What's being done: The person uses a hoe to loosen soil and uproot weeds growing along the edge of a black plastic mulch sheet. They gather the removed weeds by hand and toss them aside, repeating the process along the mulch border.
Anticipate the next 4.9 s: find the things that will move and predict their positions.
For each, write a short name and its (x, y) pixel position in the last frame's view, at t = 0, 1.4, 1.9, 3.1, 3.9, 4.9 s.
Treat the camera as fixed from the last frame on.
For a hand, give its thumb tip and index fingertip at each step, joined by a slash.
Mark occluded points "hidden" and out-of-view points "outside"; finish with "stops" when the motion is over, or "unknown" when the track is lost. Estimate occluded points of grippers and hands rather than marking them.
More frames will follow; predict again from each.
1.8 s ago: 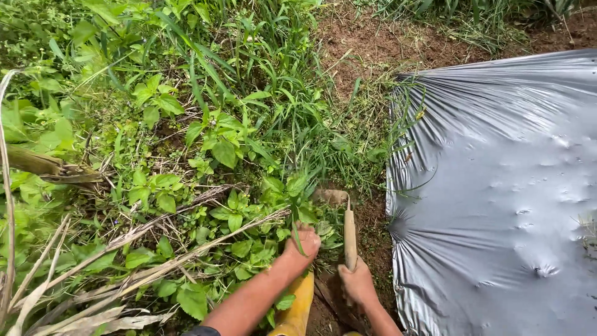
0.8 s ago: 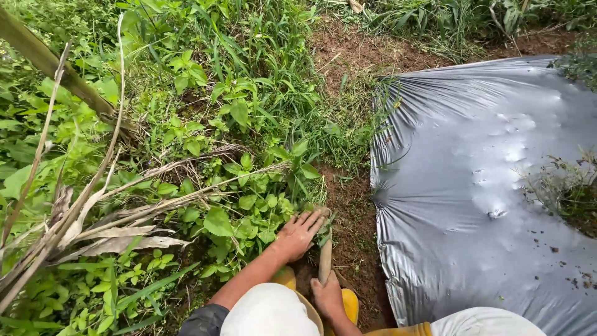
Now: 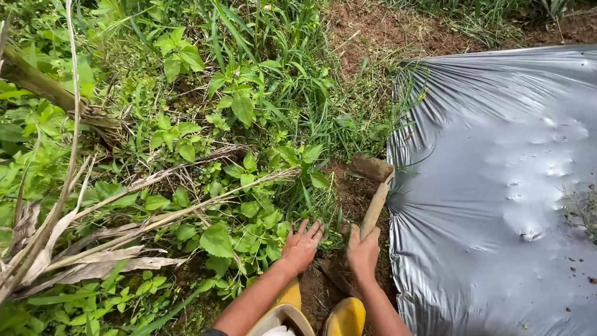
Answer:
small hoe with wooden handle: (376, 203) (351, 220) (336, 255) (373, 213) (351, 222) (330, 251)
bunch of uprooted weeds: (322, 231) (318, 240) (322, 247) (324, 254) (324, 252) (316, 258)
left hand: (303, 249)/(324, 229) (292, 261)/(326, 236) (300, 254)/(323, 229) (297, 260)/(317, 240) (298, 264)/(318, 239) (292, 270)/(301, 239)
right hand: (353, 230)/(358, 236) (339, 251)/(341, 252) (325, 295)/(334, 298) (348, 244)/(352, 246) (344, 262)/(351, 257) (323, 290)/(331, 292)

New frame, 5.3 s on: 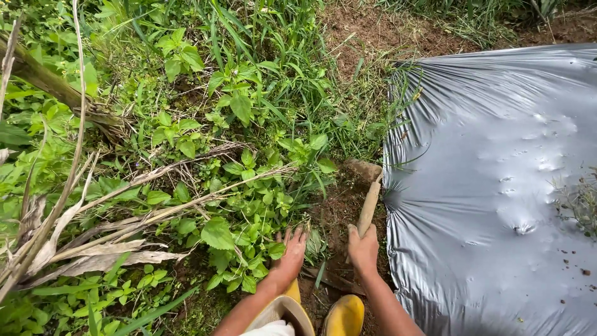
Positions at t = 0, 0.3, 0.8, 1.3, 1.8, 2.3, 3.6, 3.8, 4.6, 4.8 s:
small hoe with wooden handle: (370, 201) (348, 189) (353, 185) (349, 186) (345, 188) (331, 240) (344, 228) (342, 228) (346, 179) (342, 176)
bunch of uprooted weeds: (312, 245) (312, 242) (312, 242) (311, 242) (312, 244) (313, 251) (301, 230) stops
left hand: (289, 254)/(301, 238) (286, 254)/(299, 238) (284, 254)/(304, 239) (298, 256)/(305, 239) (298, 255)/(306, 239) (288, 246)/(313, 222) (294, 183)/(313, 166) (272, 178)/(285, 174) (277, 208)/(288, 190) (279, 208)/(288, 190)
right hand: (351, 226)/(355, 230) (338, 212)/(342, 215) (343, 208)/(346, 209) (336, 214)/(342, 217) (337, 216)/(340, 217) (322, 275)/(331, 270) (328, 261)/(332, 263) (328, 261)/(333, 265) (327, 206)/(330, 208) (314, 206)/(328, 208)

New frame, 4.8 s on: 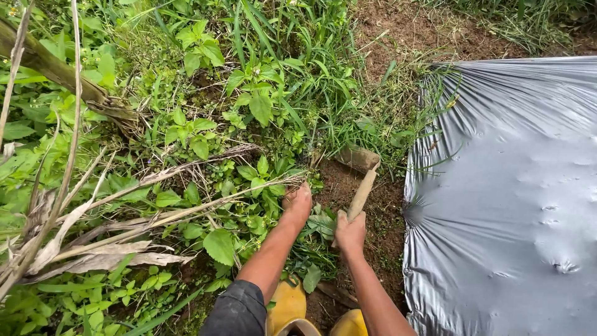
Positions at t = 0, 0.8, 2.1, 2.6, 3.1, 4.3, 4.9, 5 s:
small hoe with wooden handle: (365, 188) (339, 189) (354, 217) (346, 189) (341, 197) (331, 222) (322, 227) (324, 239)
bunch of uprooted weeds: (313, 238) (313, 238) (316, 252) (310, 255) (311, 255) (314, 258) stops
left hand: (295, 214)/(306, 195) (301, 215)/(306, 197) (285, 258)/(298, 241) (283, 262)/(302, 243) (302, 260)/(302, 252) (289, 266)/(303, 243) (296, 264)/(304, 247) (297, 261)/(304, 240)
right hand: (332, 217)/(346, 219) (330, 225)/(332, 226) (340, 255)/(343, 250) (324, 220)/(329, 219) (323, 230)/(327, 230) (324, 259)/(330, 255) (323, 268)/(334, 252) (328, 282)/(334, 268)

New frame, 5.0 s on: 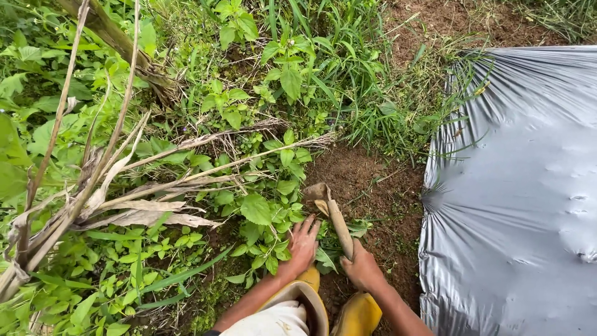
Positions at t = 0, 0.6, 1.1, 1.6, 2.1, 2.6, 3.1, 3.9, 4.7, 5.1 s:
small hoe with wooden handle: (338, 218) (377, 212) (347, 210) (346, 244) (350, 258) (365, 215) (373, 211) (362, 255) (372, 234) (366, 228)
bunch of uprooted weeds: (327, 241) (333, 250) (330, 250) (332, 254) (336, 259) (335, 258) (337, 256) (337, 258) (313, 240) (315, 235)
left hand: (310, 240)/(317, 220) (321, 251)/(321, 226) (322, 252)/(320, 226) (334, 273)/(321, 230) (320, 270)/(325, 230) (314, 270)/(324, 234) (323, 277)/(326, 231) (307, 258)/(326, 241) (296, 253)/(294, 227) (303, 255)/(292, 221)
right hand: (340, 259)/(347, 247) (355, 248)/(360, 251) (345, 244)/(350, 239) (349, 286)/(355, 278) (345, 298)/(354, 289) (358, 250)/(364, 248) (356, 247)/(361, 246) (352, 295)/(362, 293) (352, 272)/(358, 270) (349, 264)/(352, 262)

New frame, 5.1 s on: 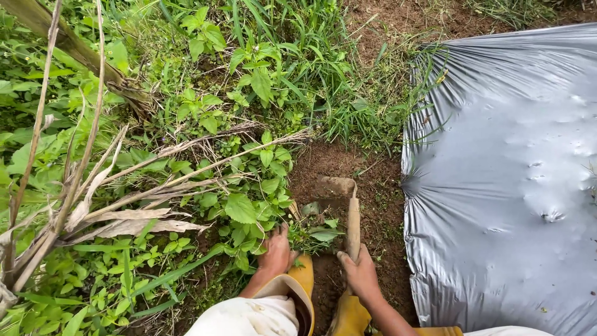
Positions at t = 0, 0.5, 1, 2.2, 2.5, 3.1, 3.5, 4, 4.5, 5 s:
small hoe with wooden handle: (354, 217) (360, 219) (358, 222) (351, 213) (332, 204) (301, 215) (311, 211) (317, 224) (326, 209) (350, 188)
dry corn stalks: (121, 199) (121, 199) (121, 199) (121, 199) (121, 199) (121, 199) (97, 206) (69, 224) stops
broad-leaved weed clump: (259, 191) (259, 191) (259, 191) (275, 204) (274, 214) (249, 229) (244, 208) (260, 167) (314, 234) (305, 208)
left hand: (297, 252)/(283, 220) (300, 245)/(295, 221) (255, 224)/(223, 210) (293, 244)/(289, 225) (287, 254)/(288, 232) (237, 253)/(221, 218) (205, 139)/(228, 145) (287, 213)/(285, 201) (292, 249)/(290, 224) (291, 254)/(293, 229)
right hand: (340, 253)/(344, 250) (348, 238)/(364, 235) (341, 249)/(356, 255) (338, 236)/(342, 239) (313, 239)/(322, 234) (283, 255)/(292, 244) (295, 244)/(301, 250) (306, 253)/(311, 259) (323, 237)/(327, 240) (326, 207)/(323, 214)

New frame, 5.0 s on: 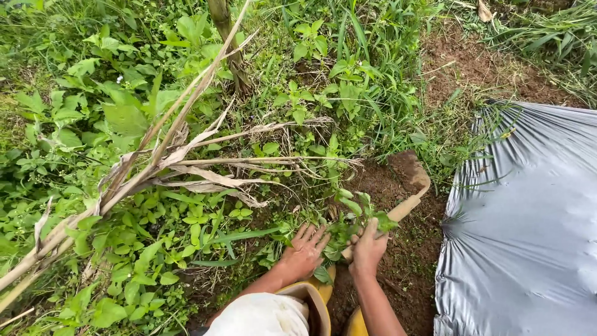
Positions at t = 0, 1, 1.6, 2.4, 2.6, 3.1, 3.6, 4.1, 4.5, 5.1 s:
small hoe with wooden handle: (401, 210) (360, 205) (345, 203) (332, 211) (345, 205) (343, 235) (369, 215) (363, 206) (363, 206) (375, 210)
broad-leaved weed clump: (359, 215) (336, 208) (327, 196) (322, 200) (328, 196) hidden hidden hidden hidden hidden
left hand: (322, 257)/(329, 235) (315, 263)/(314, 241) (316, 264)/(315, 241) (315, 263)/(316, 244) (316, 262)/(317, 244) (316, 253)/(317, 236) (327, 247)/(325, 225) (324, 252)/(323, 233) stops
right hand: (373, 221)/(367, 227) (338, 215)/(335, 220) (323, 224)/(326, 226) (316, 237)/(322, 238) (322, 230)/(327, 231) (336, 267)/(340, 256) (343, 232)/(347, 234) (340, 221)/(340, 223) (339, 221)/(335, 223) (344, 223)/(362, 227)

